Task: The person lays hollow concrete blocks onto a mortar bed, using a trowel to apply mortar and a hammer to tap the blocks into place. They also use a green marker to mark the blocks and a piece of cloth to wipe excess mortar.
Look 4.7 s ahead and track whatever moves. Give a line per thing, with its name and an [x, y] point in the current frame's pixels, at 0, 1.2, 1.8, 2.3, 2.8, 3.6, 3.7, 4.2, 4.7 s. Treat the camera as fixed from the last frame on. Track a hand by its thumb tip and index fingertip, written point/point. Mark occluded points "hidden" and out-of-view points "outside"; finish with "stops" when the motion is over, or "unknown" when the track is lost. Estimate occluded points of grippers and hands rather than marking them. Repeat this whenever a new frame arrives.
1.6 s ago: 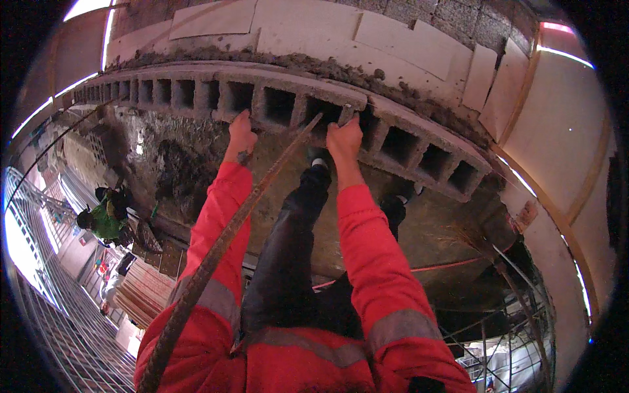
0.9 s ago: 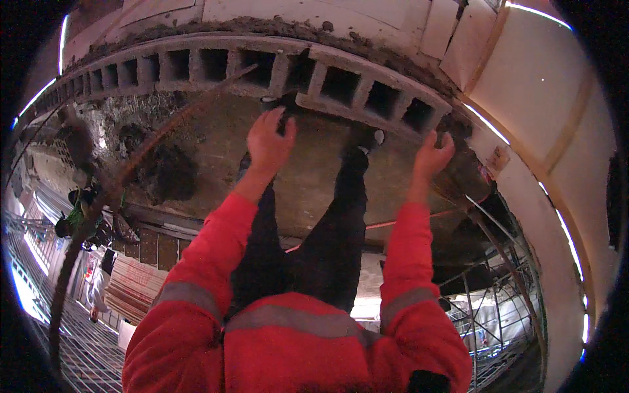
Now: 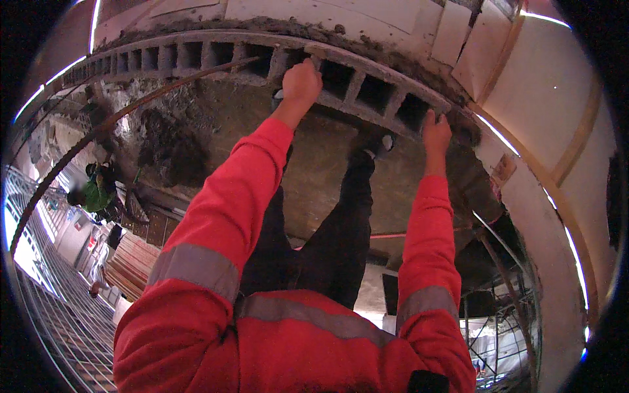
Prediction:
left hand: [320, 75]/[308, 66] [314, 119]/[296, 102] [296, 269]/[295, 267] [243, 251]/[242, 243] [251, 275]/[253, 273] [236, 284]/[241, 282] [241, 283]/[244, 281] [195, 271]/[196, 268] [125, 248]/[124, 245]
right hand: [431, 109]/[443, 115] [428, 105]/[437, 103] [448, 170]/[454, 164] [448, 209]/[456, 205] [331, 251]/[344, 243] [153, 189]/[157, 183] [141, 203]/[146, 198] [171, 230]/[178, 229] [177, 237]/[181, 235]

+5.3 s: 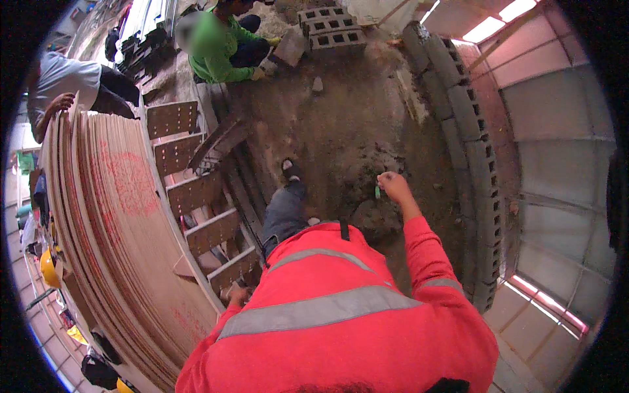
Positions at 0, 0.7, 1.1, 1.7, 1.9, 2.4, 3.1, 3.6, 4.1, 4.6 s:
short two-cell hollow concrete block: [289, 47] [289, 47] [289, 47] [293, 44] [291, 53] [280, 71] [316, 37] [389, 31] [406, 25] [411, 27]
left hand: [248, 290]/[247, 290] [260, 66]/[257, 69] [274, 57]/[267, 60] [291, 49]/[284, 51] [287, 50]/[282, 52] [275, 63]/[269, 64] [313, 32]/[309, 35] [387, 23]/[386, 24] [402, 19]/[399, 23] [405, 21]/[401, 24]
right hand: [380, 177]/[382, 180] [383, 115]/[387, 123] [347, 43]/[349, 48] [324, 56]/[326, 62] [306, 57]/[308, 62] [312, 71]/[314, 75] [337, 59]/[334, 68] [394, 42]/[396, 46] [413, 32]/[413, 35] [415, 35]/[414, 39]

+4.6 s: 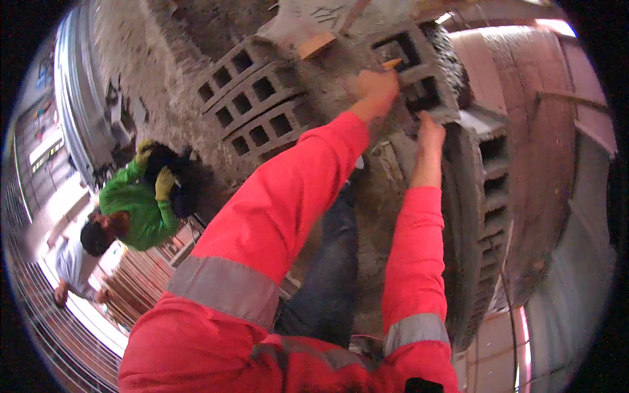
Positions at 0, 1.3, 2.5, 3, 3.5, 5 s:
short two-cell hollow concrete block: [413, 74] [257, 197] [257, 181] [257, 181] [261, 178] [222, 150]
wooden-handled claw hammer: [234, 188] [234, 188] [241, 186] [225, 217] [291, 210] [233, 168]
left hand: [390, 72]/[380, 81] [256, 203]/[252, 198] [237, 185]/[235, 182] [227, 222]/[230, 224] [250, 176]/[251, 168] [213, 148]/[211, 135]
right hand: [418, 111]/[419, 113] [285, 241]/[290, 241] [284, 242]/[290, 243] [238, 234]/[243, 228] [287, 204]/[295, 202] [233, 170]/[249, 159]

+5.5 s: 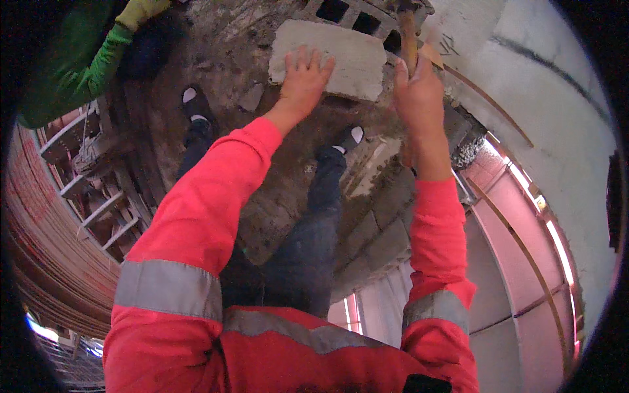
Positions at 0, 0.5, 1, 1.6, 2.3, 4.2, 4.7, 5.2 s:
short two-cell hollow concrete block: [329, 61] [327, 60] [339, 51] [354, 40] [337, 45] [334, 39] [342, 40] [336, 41]
wooden-handled claw hammer: [410, 64] [401, 82] [418, 100] [390, 174] [377, 146] [386, 71] [390, 72] [381, 91]
left hand: [316, 79]/[335, 57] [320, 74]/[335, 54] [327, 60]/[340, 41] [346, 20]/outside [326, 24]/[306, 1] [333, 16]/outside [326, 28]/[314, 5] [323, 38]/[319, 18]
right hand: [400, 64]/[414, 64] [393, 78]/[409, 76] [396, 92]/[409, 89] [380, 168]/[383, 168] [367, 149]/[374, 149] [382, 83]/[389, 81] [385, 91]/[391, 91] [383, 102]/[389, 100]

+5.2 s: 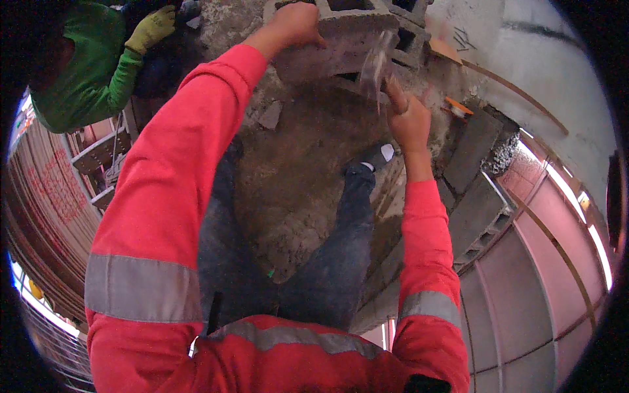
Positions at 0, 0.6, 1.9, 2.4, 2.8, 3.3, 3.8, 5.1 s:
short two-cell hollow concrete block: [332, 41] [327, 48] [335, 71] [339, 68] [335, 66] [333, 63] [340, 63] [351, 38]
wooden-handled claw hammer: [390, 88] [383, 101] [406, 178] [408, 169] [426, 117] [430, 72] [413, 97] [394, 92]
left hand: [321, 41]/[313, 22] [322, 31]/outside [327, 98]/[320, 85] [324, 51]/[319, 48] [305, 78]/[306, 73] [314, 72]/[314, 66] [323, 76]/[321, 55] [349, 39]/[338, 34]
right hand: [394, 99]/[402, 97] [389, 115]/[394, 109] [391, 178]/[396, 183] [401, 165]/[411, 161] [418, 115]/[431, 110] [404, 72]/[417, 69] [401, 90]/[417, 88] [392, 108]/[401, 107]

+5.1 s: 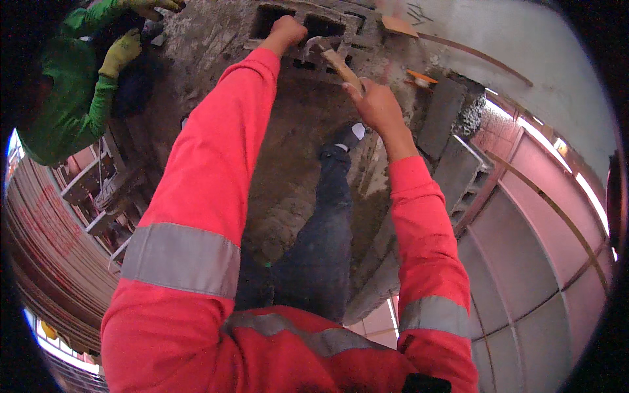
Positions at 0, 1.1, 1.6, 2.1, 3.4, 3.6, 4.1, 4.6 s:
short two-cell hollow concrete block: [300, 31] [250, 60] [234, 149] [349, 170] [489, 141] [481, 130] [485, 122] [483, 120]
wooden-handled claw hammer: [344, 73] [333, 150] [324, 35] [319, 72] [319, 72] [319, 72] hidden hidden
left hand: [299, 33]/[287, 30] [232, 64]/[237, 58] [220, 166]/[225, 153] [331, 183]/[330, 182] [481, 147]/[481, 145] [474, 134]/[475, 132] [476, 127]/[479, 122] [477, 125]/[478, 120]
right hand: [341, 87]/[352, 84] [332, 154]/[337, 155] [312, 55]/[325, 47] [375, 182]/[371, 169] [489, 173]/[470, 152] [482, 156]/[461, 142] [489, 143]/[475, 130] [492, 134]/[470, 125]

